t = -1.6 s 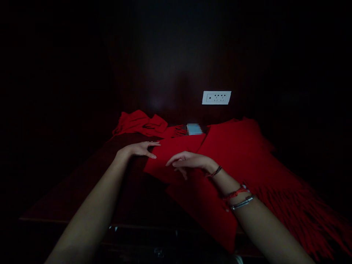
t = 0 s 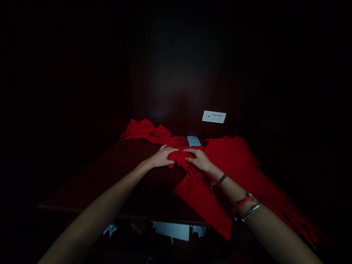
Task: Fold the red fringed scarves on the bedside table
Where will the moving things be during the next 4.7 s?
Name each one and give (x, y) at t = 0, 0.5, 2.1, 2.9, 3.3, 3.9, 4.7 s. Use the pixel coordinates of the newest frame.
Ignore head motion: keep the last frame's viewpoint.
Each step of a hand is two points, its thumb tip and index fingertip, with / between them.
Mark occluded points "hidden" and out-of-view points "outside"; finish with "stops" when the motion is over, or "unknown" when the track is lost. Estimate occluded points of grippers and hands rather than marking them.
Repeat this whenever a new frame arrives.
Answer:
red fringed scarf: (191, 180) (191, 178) (188, 178) (192, 179) (192, 178) (196, 176) (197, 172)
left hand: (174, 162)/(180, 150) (176, 159)/(178, 152) (178, 160)/(179, 152) (178, 159)/(178, 153) (177, 159)/(178, 153) (182, 154)/(180, 145) (190, 152)/(188, 150)

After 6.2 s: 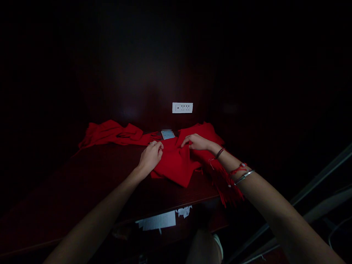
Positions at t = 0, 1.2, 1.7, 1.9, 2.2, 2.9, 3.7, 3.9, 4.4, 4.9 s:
red fringed scarf: (174, 161) (172, 162) (183, 162) (185, 166) (185, 156) (183, 167) (171, 167) (168, 167) (167, 165) (175, 164)
left hand: (162, 152)/(164, 150) (162, 152)/(160, 150) (167, 154)/(165, 152) (167, 179)/(172, 152) (165, 158)/(165, 142) (163, 160)/(165, 150) (158, 155)/(156, 151) (150, 151)/(148, 154) (150, 151)/(147, 154) (170, 139)/(167, 135)
right hand: (189, 146)/(181, 148) (177, 160)/(177, 158) (204, 164)/(208, 164) (200, 158)/(205, 155) (209, 138)/(213, 137) (210, 162)/(212, 159) (193, 145)/(195, 143) (191, 137)/(190, 137) (188, 149)/(192, 144) (193, 152)/(191, 150)

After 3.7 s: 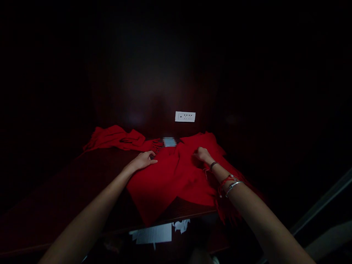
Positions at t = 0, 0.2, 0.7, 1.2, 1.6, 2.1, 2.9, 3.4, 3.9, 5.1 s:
red fringed scarf: (171, 176) (168, 175) (166, 174) (175, 173) (177, 177) (171, 181) (145, 178) (152, 186) (165, 185) (165, 180)
left hand: (158, 162)/(157, 159) (150, 158)/(149, 161) (150, 158)/(148, 161) (171, 147)/(169, 143) (166, 143)/(165, 143) (168, 162)/(162, 147) (139, 164)/(135, 152) (145, 141)/(144, 139) (158, 146)/(156, 139) (147, 156)/(146, 158)
right hand: (194, 154)/(196, 153) (192, 147)/(191, 146) (188, 158)/(193, 153) (194, 162)/(192, 160) (215, 169)/(214, 163) (182, 156)/(182, 154) (158, 163)/(163, 156) (174, 175)/(173, 168) (184, 171)/(180, 167) (177, 145)/(176, 143)

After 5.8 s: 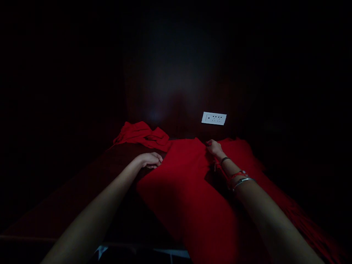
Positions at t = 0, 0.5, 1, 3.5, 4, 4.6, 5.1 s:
red fringed scarf: (188, 187) (187, 195) (186, 197) (184, 188) (185, 185) (179, 190) (181, 191)
left hand: (161, 167)/(164, 164) (171, 163)/(168, 162) (169, 159)/(165, 162) (154, 177)/(152, 170) (160, 169)/(162, 166) (143, 169)/(150, 163) (137, 155)/(143, 149)
right hand: (207, 147)/(206, 143) (200, 172)/(196, 166) (211, 169)/(205, 167) (215, 177)/(211, 160) (216, 189)/(210, 170) (201, 199)/(196, 171) (209, 198)/(202, 173)

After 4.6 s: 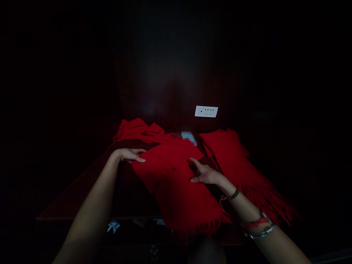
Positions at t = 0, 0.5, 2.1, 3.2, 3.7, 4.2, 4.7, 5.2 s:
left hand: (143, 162)/(148, 156) (137, 150)/(142, 144) (169, 144)/(168, 142) (180, 138)/(178, 137) (160, 144)/(156, 139) (138, 155)/(133, 145) (140, 159)/(141, 159) (142, 160)/(142, 152)
right hand: (192, 183)/(189, 161) (199, 181)/(194, 162) (180, 155)/(187, 147) (177, 162)/(179, 154) (177, 160)/(181, 152) (177, 160)/(183, 151) (170, 163)/(171, 156) (149, 165)/(154, 155)

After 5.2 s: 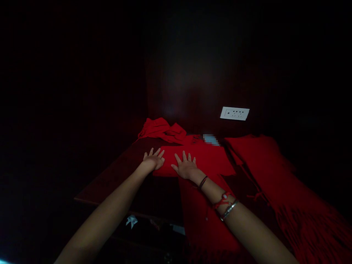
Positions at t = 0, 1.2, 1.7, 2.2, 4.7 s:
left hand: (163, 159)/(164, 151) (167, 151)/(166, 147) (161, 153)/(166, 152) (159, 147)/(165, 151) (163, 177)/(162, 177)
right hand: (171, 165)/(176, 155) (188, 170)/(185, 161) (215, 177)/(209, 169) unknown

